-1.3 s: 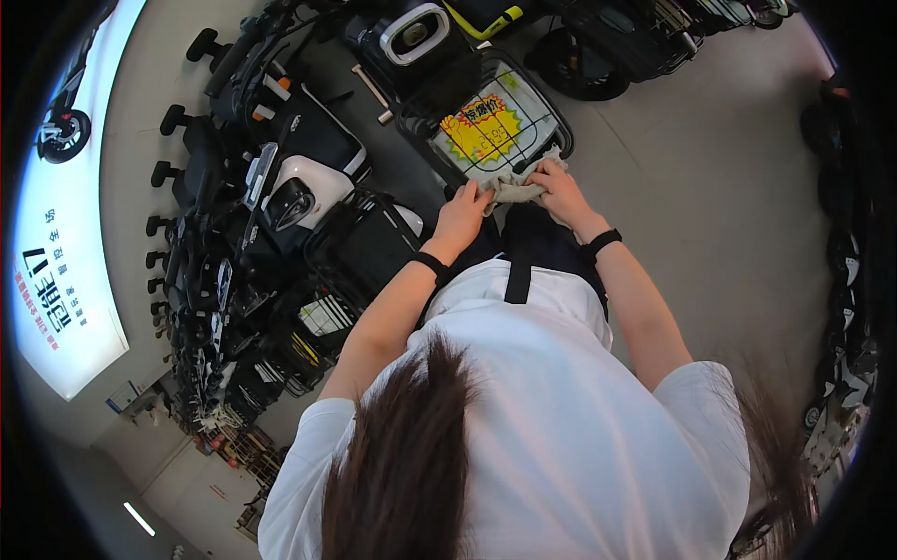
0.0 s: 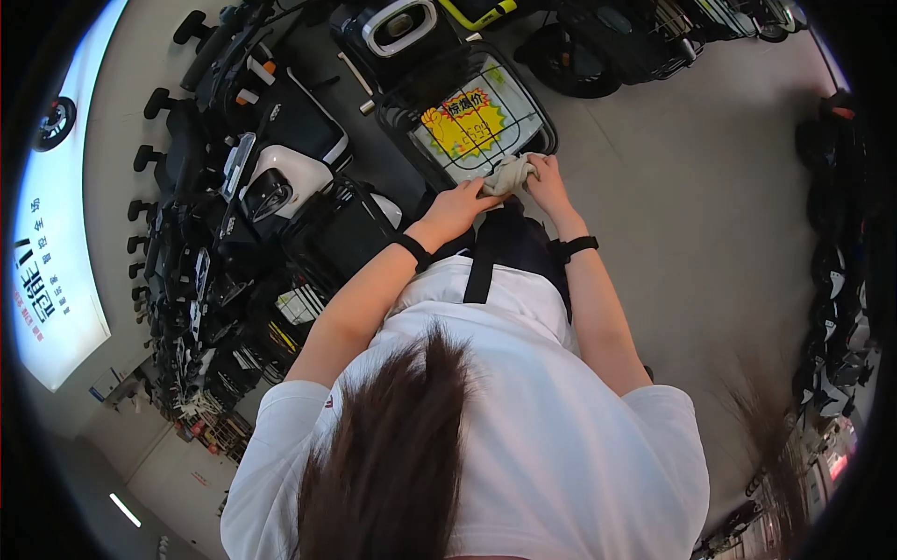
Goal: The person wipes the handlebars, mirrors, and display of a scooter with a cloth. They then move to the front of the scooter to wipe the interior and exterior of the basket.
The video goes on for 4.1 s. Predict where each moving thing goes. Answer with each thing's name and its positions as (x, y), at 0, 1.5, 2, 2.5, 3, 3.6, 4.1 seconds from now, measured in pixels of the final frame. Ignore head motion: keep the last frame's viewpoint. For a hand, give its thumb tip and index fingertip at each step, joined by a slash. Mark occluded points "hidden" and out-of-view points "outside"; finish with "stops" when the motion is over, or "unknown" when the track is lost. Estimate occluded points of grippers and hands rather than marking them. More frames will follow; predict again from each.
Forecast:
beige cleaning cloth: (507, 175) (477, 190) (475, 184) (440, 236) (344, 300) (291, 281) (318, 274)
left hand: (472, 207)/(506, 192) (459, 227)/(480, 205) (461, 229)/(478, 209) (398, 254)/(411, 246) (330, 318)/(328, 306) (281, 301)/(277, 289) (302, 286)/(303, 275)
right hand: (529, 172)/(525, 158) (503, 183)/(497, 175) (501, 183)/(494, 172) (479, 225)/(469, 217) (366, 286)/(357, 283) (322, 282)/(312, 274) (344, 281)/(333, 273)

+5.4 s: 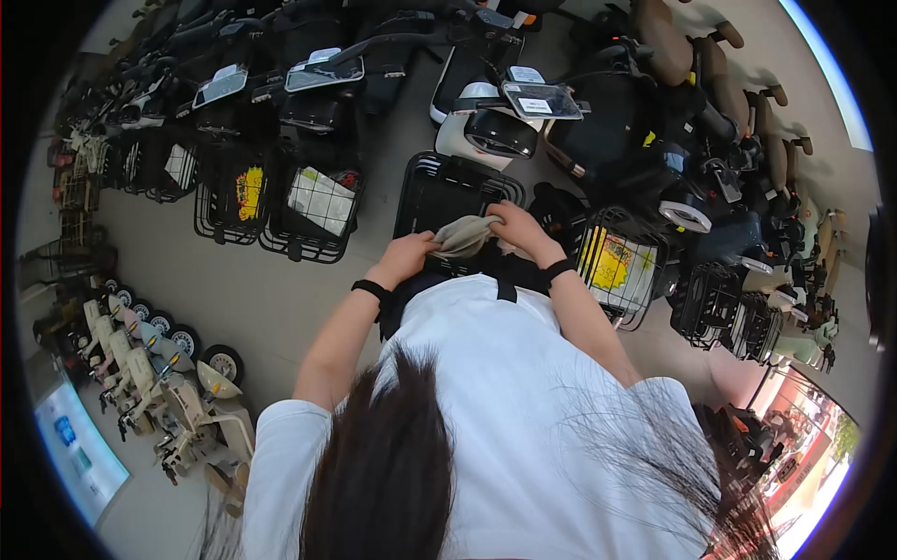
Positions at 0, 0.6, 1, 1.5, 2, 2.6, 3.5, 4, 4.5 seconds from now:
beige cleaning cloth: (464, 234) (534, 100) (565, 88) (549, 97) (503, 91) (492, 128) (541, 136) (536, 133) (517, 157)
left hand: (420, 254)/(437, 247) (524, 129)/(540, 103) (540, 101)/(552, 89) (522, 128)/(532, 110) (471, 121)/(485, 92) (478, 161)/(480, 138) (519, 158)/(538, 141) (535, 156)/(554, 138) (536, 177)/(536, 170)
right hand: (492, 226)/(488, 216) (552, 100)/(546, 90) (581, 101)/(579, 93) (574, 105)/(575, 94) (526, 100)/(530, 88) (513, 142)/(511, 126) (559, 136)/(564, 122) (546, 123)/(547, 107) (511, 152)/(511, 150)

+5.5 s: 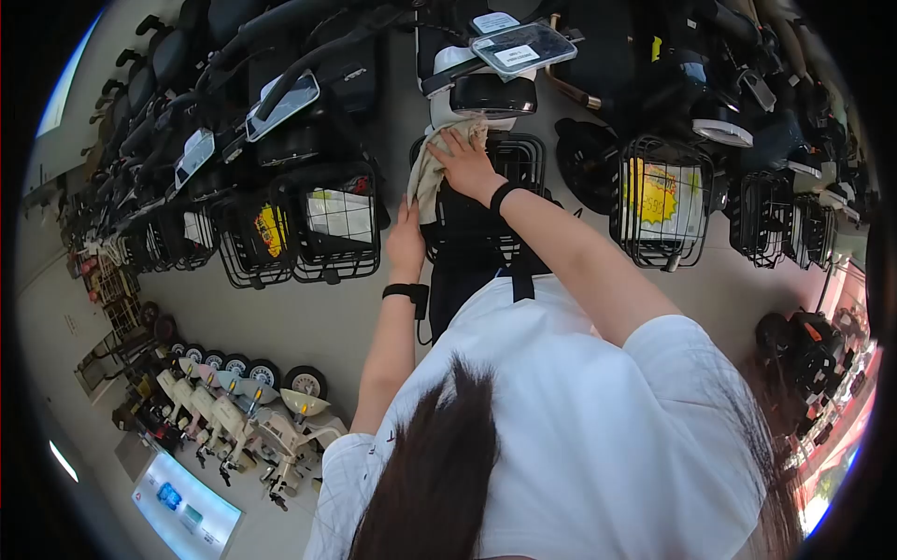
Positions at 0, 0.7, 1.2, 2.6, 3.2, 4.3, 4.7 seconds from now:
beige cleaning cloth: (433, 162) (459, 197) (454, 217) (425, 161) (410, 248) (472, 239) (484, 231)
left hand: (412, 227)/(414, 201) (421, 239)/(441, 221) (414, 240)/(434, 227) (401, 187)/(402, 169) (387, 289)/(394, 278) (423, 246)/(439, 233) (437, 245)/(457, 237)
right hand: (447, 169)/(431, 145) (487, 213)/(473, 190) (474, 236)/(471, 224) (447, 170)/(433, 140) (429, 246)/(427, 240) (501, 257)/(493, 243) (526, 231)/(514, 221)

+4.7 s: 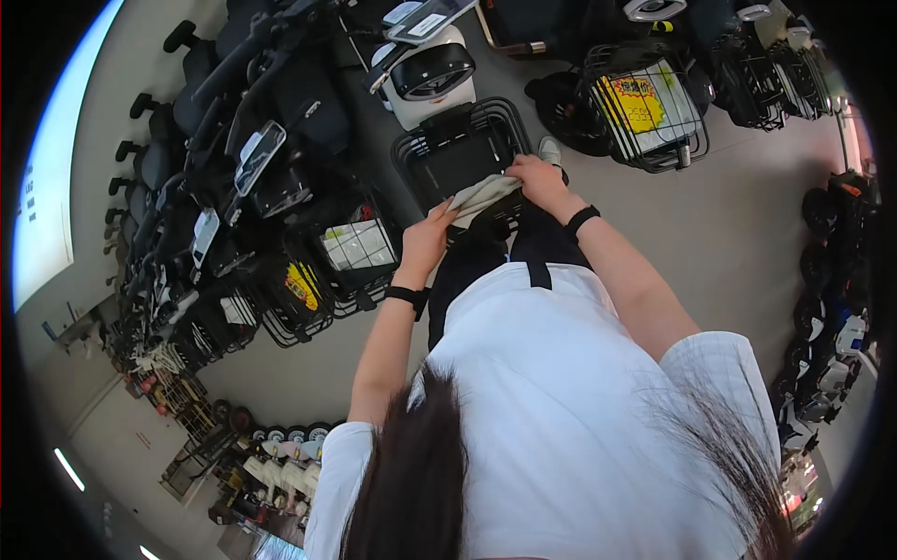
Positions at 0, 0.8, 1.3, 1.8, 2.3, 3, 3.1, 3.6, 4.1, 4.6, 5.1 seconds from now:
beige cleaning cloth: (482, 196) (492, 120) (509, 144) (515, 187) (470, 208) (437, 219) (424, 219) (428, 161) (487, 188) (446, 78) (191, 63)
left hand: (442, 225)/(456, 210) (457, 167)/(468, 138) (473, 180)/(491, 160) (471, 207)/(494, 198) (424, 230)/(446, 219) (397, 250)/(415, 237) (377, 249)/(394, 237) (258, 502)/(268, 490) outside/(238, 553) unknown
right hand: (524, 182)/(508, 177) (517, 134)/(499, 105) (534, 164)/(524, 143) (541, 205)/(533, 190) (493, 220)/(495, 205) (477, 209)/(471, 196) (475, 208)/(466, 193) (490, 158)/(495, 143) (525, 184)/(527, 168) (448, 46)/(441, 30) (232, 5)/(198, 29)

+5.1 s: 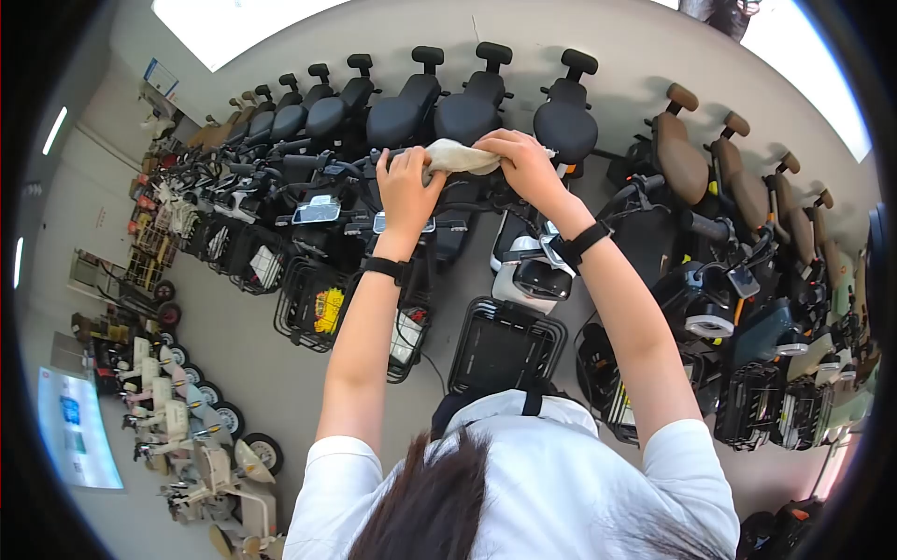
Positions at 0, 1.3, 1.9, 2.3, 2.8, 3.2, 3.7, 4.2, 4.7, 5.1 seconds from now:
beige cleaning cloth: (458, 158) (507, 167) (532, 181) (553, 200) (511, 185) (504, 169) (456, 198) (500, 160) (442, 198) (399, 213)
left hand: (442, 172)/(427, 156) (495, 160)/(486, 162) (533, 168)/(523, 172) (565, 190)/(554, 192) (484, 213)/(481, 202) (460, 212)/(456, 200) (451, 187)/(441, 194) (451, 180)/(445, 189) (404, 204)/(390, 194) (380, 213)/(388, 207)
right hand: (505, 157)/(481, 147) (522, 175)/(507, 188) (551, 196)/(538, 200) (553, 217)/(544, 215) (527, 196)/(520, 177) (492, 206)/(490, 170) (466, 186)/(473, 170) (462, 180)/(467, 161) (468, 183)/(459, 150) (424, 229)/(413, 193)

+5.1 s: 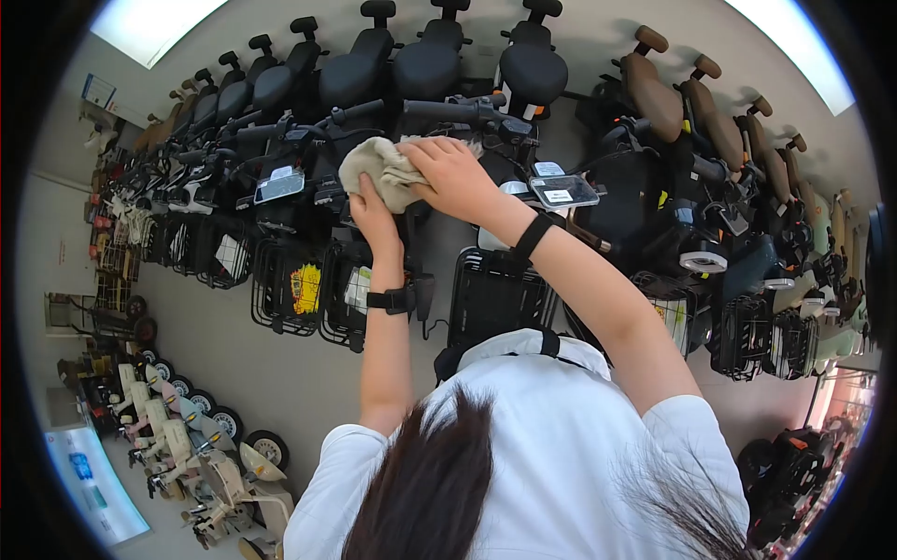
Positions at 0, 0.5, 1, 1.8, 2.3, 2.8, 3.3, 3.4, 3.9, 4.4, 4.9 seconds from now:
beige cleaning cloth: (384, 171) (405, 162) (386, 98) (423, 132) (425, 121) (450, 118) (492, 167) (526, 193) (561, 188) (587, 186) (574, 188)
left hand: (361, 174)/(367, 166) (395, 168)/(391, 166) (354, 118)/(337, 115) (412, 91)/(409, 91) (422, 98)/(416, 96) (448, 148)/(442, 119) (498, 208)/(512, 183) (512, 215)/(525, 192) (558, 209)/(566, 184) (591, 211)/(597, 179) (598, 204)/(592, 174)
right hand: (416, 185)/(400, 146) (449, 160)/(433, 136) (442, 71)/(425, 31) (418, 93)/(424, 102) (434, 113)/(434, 108) (458, 149)/(461, 119) (549, 207)/(534, 181) (562, 210)/(549, 184) (583, 197)/(580, 179) (612, 185)/(613, 169) (595, 179)/(586, 184)

